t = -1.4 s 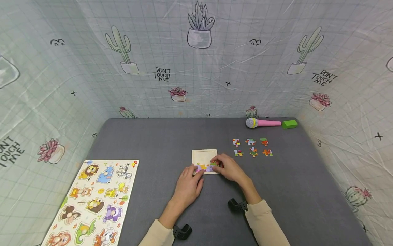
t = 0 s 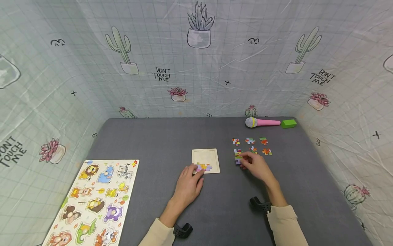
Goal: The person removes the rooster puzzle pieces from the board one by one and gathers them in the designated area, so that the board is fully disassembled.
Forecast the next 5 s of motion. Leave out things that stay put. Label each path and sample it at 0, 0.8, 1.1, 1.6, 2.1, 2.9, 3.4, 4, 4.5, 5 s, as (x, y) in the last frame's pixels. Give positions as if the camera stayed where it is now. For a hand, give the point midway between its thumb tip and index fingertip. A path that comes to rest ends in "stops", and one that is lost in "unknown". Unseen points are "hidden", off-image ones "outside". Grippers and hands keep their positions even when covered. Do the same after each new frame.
purple and green corner puzzle piece: (238, 161) (262, 163) (268, 164) (272, 166) stops
right hand: (239, 160) (265, 161) (271, 164) (275, 167) (275, 167) (266, 158) (244, 155) (223, 156) (212, 162) (206, 168)

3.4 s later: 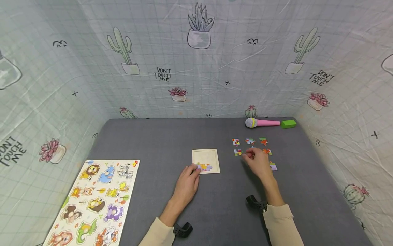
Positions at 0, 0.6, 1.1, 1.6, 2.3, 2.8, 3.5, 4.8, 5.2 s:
yellow and purple puzzle piece: (206, 167) (206, 167) (206, 167) (206, 167) (206, 167) (206, 167) (213, 164) (250, 163) (257, 166)
right hand: (244, 155) (223, 156) (212, 162) (206, 168) (206, 168) (206, 167) (214, 162) (253, 162) (260, 165)

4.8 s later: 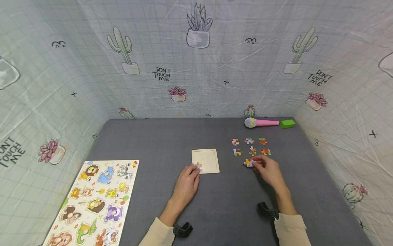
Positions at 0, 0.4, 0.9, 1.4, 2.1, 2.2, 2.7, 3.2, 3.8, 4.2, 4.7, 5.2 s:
yellow and purple puzzle piece: (249, 163) (256, 166) stops
pink and purple corner puzzle piece: (198, 167) (198, 167) (198, 167) (198, 167) (198, 167) (198, 167) (198, 167) (198, 168) (198, 167) (198, 167) (200, 166) (208, 164)
right hand: (252, 162) (260, 165) (259, 166) (259, 167) (241, 157) (236, 157) (213, 160) (200, 164) (198, 168) (198, 167) (200, 164) (207, 162)

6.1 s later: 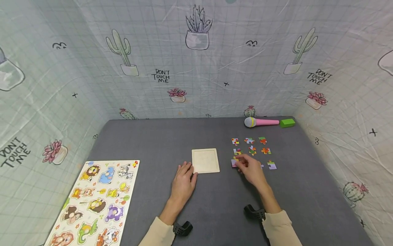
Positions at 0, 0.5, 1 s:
right hand: (234, 161) (243, 165) unknown

